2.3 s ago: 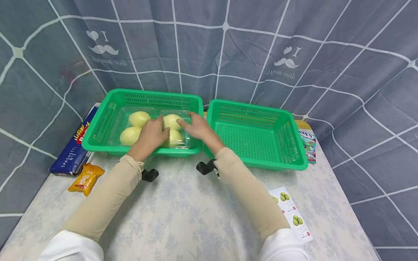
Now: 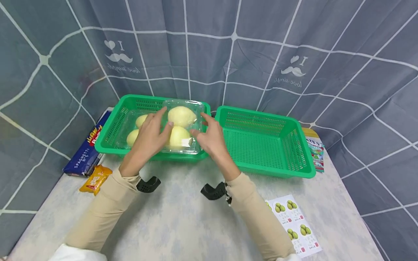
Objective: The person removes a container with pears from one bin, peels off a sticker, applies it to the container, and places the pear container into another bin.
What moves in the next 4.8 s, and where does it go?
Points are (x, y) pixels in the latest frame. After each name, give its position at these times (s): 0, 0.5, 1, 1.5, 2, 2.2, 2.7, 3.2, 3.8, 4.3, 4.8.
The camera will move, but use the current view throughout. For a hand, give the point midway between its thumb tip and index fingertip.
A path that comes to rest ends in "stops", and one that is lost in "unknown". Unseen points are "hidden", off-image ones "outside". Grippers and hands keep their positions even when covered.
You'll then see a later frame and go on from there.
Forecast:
clear plastic container with two pears: (182, 127) (182, 130) (180, 131) (183, 139) (188, 154) (191, 169) (198, 198) (200, 198) (203, 192) stops
left hand: (166, 114) (168, 115) (156, 119) (159, 125) (164, 137) (168, 149) (177, 178) (179, 181) (182, 179) stops
right hand: (193, 121) (194, 124) (198, 124) (206, 131) (211, 151) (217, 164) (223, 189) (221, 191) (222, 188) (238, 188) (268, 204)

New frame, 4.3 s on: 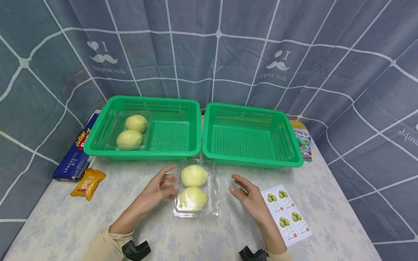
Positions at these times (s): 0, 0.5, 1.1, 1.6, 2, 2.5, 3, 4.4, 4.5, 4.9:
white pear label sticker: (260, 200) (260, 200) (260, 200) (260, 200) (257, 202) (255, 204) (235, 188) (197, 183) stops
left hand: (174, 176) (174, 176) (174, 177) (174, 177) (173, 177) (173, 176) (177, 177) (187, 180) stops
right hand: (229, 182) (259, 196) (258, 200) (257, 201) (257, 201) (254, 195) (236, 182) (204, 182) stops

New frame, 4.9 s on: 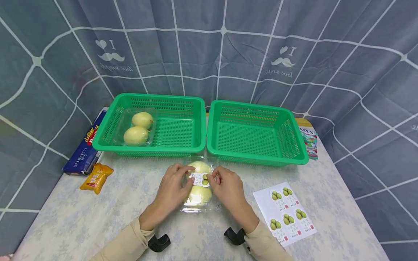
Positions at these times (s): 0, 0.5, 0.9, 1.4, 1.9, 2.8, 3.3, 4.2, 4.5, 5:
clear plastic container with two pears: (201, 186) (201, 186) (201, 186) (201, 186) (201, 186) (201, 188) (205, 191) (239, 129) (237, 134) (235, 134)
white pear label sticker: (201, 179) (201, 179) (201, 179) (201, 179) (201, 179) (203, 182) (208, 186) (240, 122) (239, 128) (236, 128)
left hand: (191, 174) (199, 178) (200, 190) (192, 188) (201, 189) (181, 176) (184, 177) (224, 117) (227, 125) (215, 117)
right hand: (209, 178) (198, 178) (198, 187) (205, 187) (199, 187) (220, 177) (228, 181) (251, 123) (248, 129) (240, 124)

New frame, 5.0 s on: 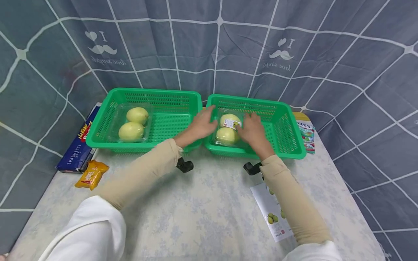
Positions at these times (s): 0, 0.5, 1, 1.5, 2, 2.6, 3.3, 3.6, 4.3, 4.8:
clear plastic container with two pears: (133, 124) (134, 125) (147, 125) (158, 126) (158, 126) (160, 122) (174, 122) (182, 146) (194, 188) (194, 188)
left hand: (211, 112) (124, 109) (134, 109) (136, 115) (136, 115) (136, 113) (147, 110) (155, 130) (172, 177) (172, 177)
right hand: (237, 119) (184, 118) (168, 118) (172, 123) (172, 123) (175, 117) (193, 117) (203, 143) (212, 186) (212, 185)

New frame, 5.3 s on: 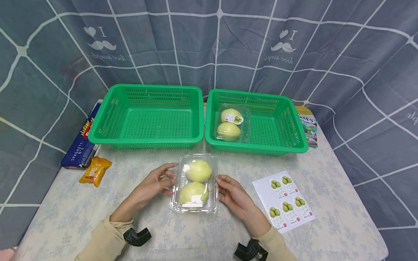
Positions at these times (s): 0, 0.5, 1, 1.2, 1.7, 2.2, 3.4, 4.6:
white pear label sticker: (278, 188) (278, 188) (278, 188) (278, 188) (278, 188) (275, 187) (268, 186) (203, 173)
left hand: (173, 173) (173, 173) (173, 173) (173, 173) (174, 172) (174, 172) (178, 173) (196, 170)
right hand: (214, 180) (214, 180) (215, 179) (225, 175) (270, 183) (270, 185) (262, 181) (210, 172)

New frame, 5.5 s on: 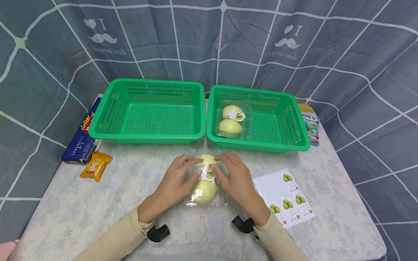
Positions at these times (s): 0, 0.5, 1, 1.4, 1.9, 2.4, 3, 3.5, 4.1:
clear plastic container with two pears: (206, 180) (206, 180) (206, 180) (204, 176) (203, 177) (205, 177) (209, 178) (241, 167) hidden
white pear label sticker: (206, 173) (205, 171) (205, 171) (205, 171) (205, 171) (206, 172) (208, 173) (237, 163) hidden
left hand: (200, 169) (196, 176) (192, 174) (181, 170) (182, 171) (183, 170) (185, 171) (210, 159) unknown
right hand: (210, 166) (211, 177) (206, 180) (222, 167) (222, 170) (223, 172) (227, 171) (259, 161) unknown

